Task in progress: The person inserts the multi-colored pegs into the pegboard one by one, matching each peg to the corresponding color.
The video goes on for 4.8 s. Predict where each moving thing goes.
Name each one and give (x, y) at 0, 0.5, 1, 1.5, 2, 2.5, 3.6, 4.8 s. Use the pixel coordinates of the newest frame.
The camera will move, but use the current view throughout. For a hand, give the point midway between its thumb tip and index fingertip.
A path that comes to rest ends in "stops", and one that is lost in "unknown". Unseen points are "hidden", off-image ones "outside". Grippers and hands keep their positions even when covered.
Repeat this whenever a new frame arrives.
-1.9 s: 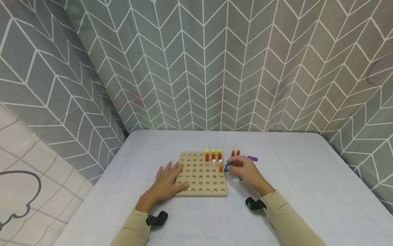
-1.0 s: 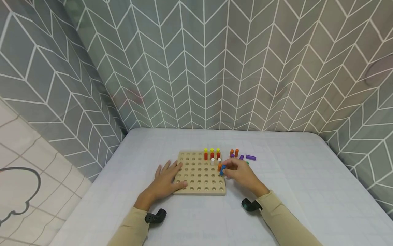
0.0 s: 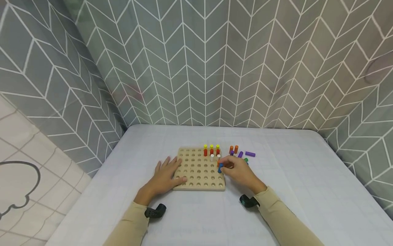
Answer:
blue peg: hidden hidden (245, 166) (245, 166) (243, 168) (244, 168) (244, 160) (239, 157)
right hand: (219, 168) (226, 164) (246, 158) (247, 164) (245, 168) (246, 169) (245, 163) (239, 157)

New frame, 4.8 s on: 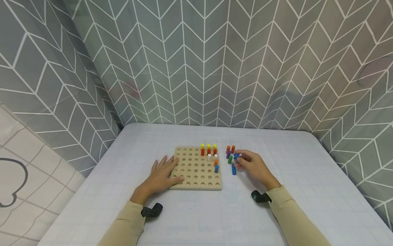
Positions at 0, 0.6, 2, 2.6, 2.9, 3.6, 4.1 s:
blue peg: (236, 156) (232, 157) (221, 158) (214, 161) (211, 166) stops
right hand: (236, 157) (232, 156) (220, 156) (212, 161) (210, 164) stops

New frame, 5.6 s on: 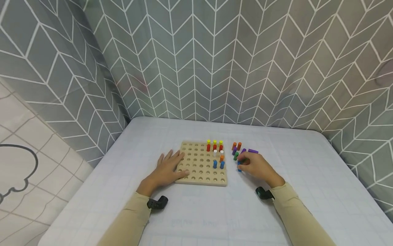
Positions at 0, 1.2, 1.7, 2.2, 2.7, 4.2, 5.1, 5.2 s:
blue peg: (239, 167) (240, 164) (240, 160) (236, 152) (225, 147) (209, 156) (208, 161) (208, 162)
right hand: (237, 165) (237, 168) (236, 163) (232, 154) (222, 148) (206, 157) (205, 163) (205, 164)

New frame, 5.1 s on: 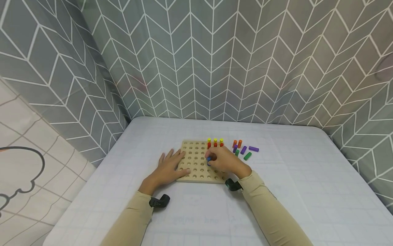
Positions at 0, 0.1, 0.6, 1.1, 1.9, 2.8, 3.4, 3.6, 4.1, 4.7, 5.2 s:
green peg: (247, 156) (247, 156) (247, 156) (247, 156) (247, 156) (245, 158) (243, 156) (241, 157) (237, 160) (231, 163) (227, 165)
right hand: (206, 162) (206, 162) (210, 158) (233, 150) (247, 154) (247, 158) (245, 158) (243, 157) (236, 160) (230, 162) (226, 165)

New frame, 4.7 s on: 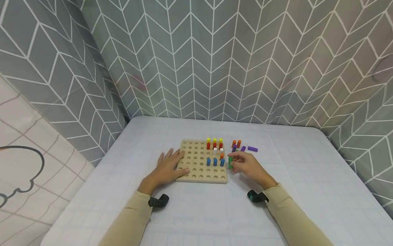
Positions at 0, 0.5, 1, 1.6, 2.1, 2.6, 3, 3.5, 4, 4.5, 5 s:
green peg: (230, 163) (226, 165) (224, 167) stops
right hand: (229, 162) (225, 165) (223, 167) (222, 169) (224, 168) (228, 164) (238, 154) (237, 152) (235, 153) (235, 154) (232, 150)

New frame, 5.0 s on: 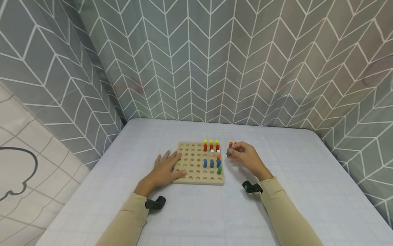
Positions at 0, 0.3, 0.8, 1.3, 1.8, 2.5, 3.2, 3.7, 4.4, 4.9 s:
green peg: (229, 154) (224, 156) (220, 155) (217, 157) (214, 166) (213, 169) stops
right hand: (229, 151) (223, 154) (220, 153) (215, 157) (211, 164) (211, 169) (210, 171) (220, 158) (246, 146) (248, 149)

